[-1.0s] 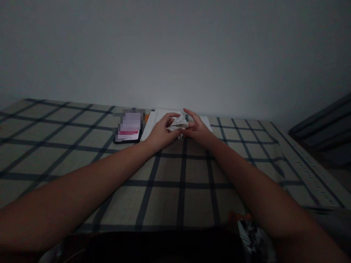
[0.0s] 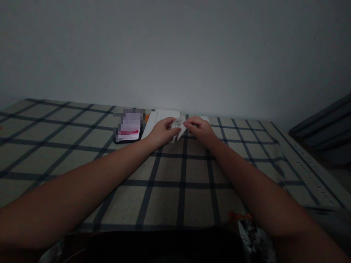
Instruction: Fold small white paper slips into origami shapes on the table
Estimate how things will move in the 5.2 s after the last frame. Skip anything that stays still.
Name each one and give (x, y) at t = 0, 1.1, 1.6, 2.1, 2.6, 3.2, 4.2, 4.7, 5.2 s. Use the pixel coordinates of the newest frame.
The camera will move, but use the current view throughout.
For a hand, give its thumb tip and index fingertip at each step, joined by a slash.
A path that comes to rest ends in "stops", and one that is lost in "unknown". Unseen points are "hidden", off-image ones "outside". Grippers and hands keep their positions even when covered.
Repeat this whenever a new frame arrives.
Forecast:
folded white paper origami: (179, 127) (179, 132) (178, 133) (177, 134) (177, 134) (179, 129) (179, 129) stops
left hand: (182, 129)/(181, 125) (183, 125)/(181, 128) (182, 124)/(181, 127) (181, 124)/(180, 125) (180, 123)/(180, 123) (181, 123)/(178, 120) (180, 127)/(182, 118) (183, 125)/(179, 128) (181, 123)/(178, 130)

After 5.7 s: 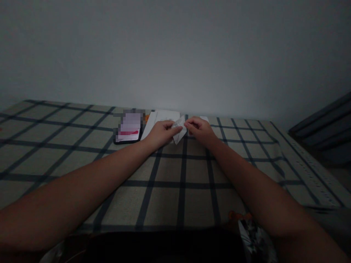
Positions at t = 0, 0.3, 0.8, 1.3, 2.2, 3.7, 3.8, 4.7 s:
left hand: (183, 128)/(180, 132) (183, 129)/(180, 132) (183, 129)/(179, 133) (183, 131)/(178, 136) (182, 128)/(179, 132) (183, 125)/(186, 128) (184, 126)/(185, 128) (181, 123)/(185, 124)
right hand: (185, 124)/(185, 128) (183, 126)/(185, 128) (184, 124)/(184, 128) (185, 124)/(185, 127) (185, 123)/(186, 125) (186, 123)/(190, 124) stops

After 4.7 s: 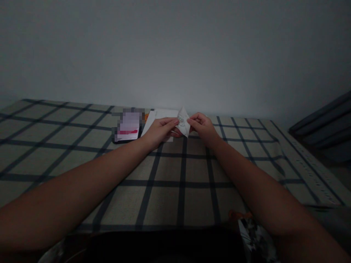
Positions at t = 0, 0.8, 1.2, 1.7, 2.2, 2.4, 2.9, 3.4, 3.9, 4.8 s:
folded white paper origami: (183, 122) (183, 126) (183, 127) (183, 128) (182, 131) (182, 133) (184, 135) (183, 136) (183, 135) (181, 132)
left hand: (181, 121)/(184, 123) (183, 125)/(182, 125) (183, 125)/(182, 126) (184, 128)/(182, 119) (183, 125)/(180, 130) (183, 127)/(181, 133) (183, 128)/(182, 133) (184, 130)/(182, 134) (184, 129)/(182, 133) (183, 127)/(179, 130)
right hand: (187, 120)/(191, 122) (184, 124)/(186, 125) (183, 125)/(186, 126) (182, 127)/(183, 128) (183, 125)/(185, 126) (183, 125)/(187, 127) (184, 124)/(185, 128) (183, 124)/(183, 128) (185, 122)/(184, 127) (182, 126)/(184, 130)

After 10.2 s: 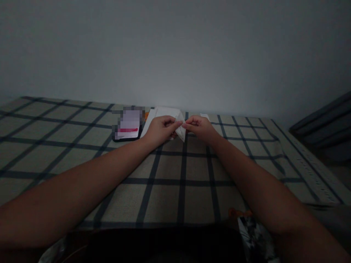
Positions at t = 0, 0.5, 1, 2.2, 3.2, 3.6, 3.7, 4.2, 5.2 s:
folded white paper origami: (180, 125) (183, 123) (184, 125) (184, 123) (185, 123) stops
left hand: (183, 123)/(179, 127) (182, 121)/(182, 122) (183, 124)/(182, 126) (181, 128)/(184, 117) (182, 128)/(184, 116) (183, 128)/(184, 115) (183, 129)/(184, 116) stops

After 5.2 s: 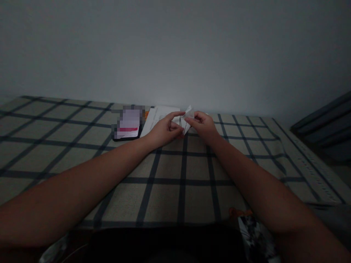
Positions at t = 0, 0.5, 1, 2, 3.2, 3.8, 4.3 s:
folded white paper origami: (186, 120) (187, 119) (188, 117) (181, 122) stops
left hand: (184, 131)/(184, 115) (185, 132)/(185, 114) (187, 134)/(184, 112) (182, 120)/(180, 119) (182, 123)/(176, 108) (183, 125)/(180, 113) (183, 125)/(178, 109)
right hand: (185, 119)/(187, 120) (186, 118)/(187, 119) (187, 117)/(189, 118) (185, 121)/(186, 120) (183, 123)/(187, 126) stops

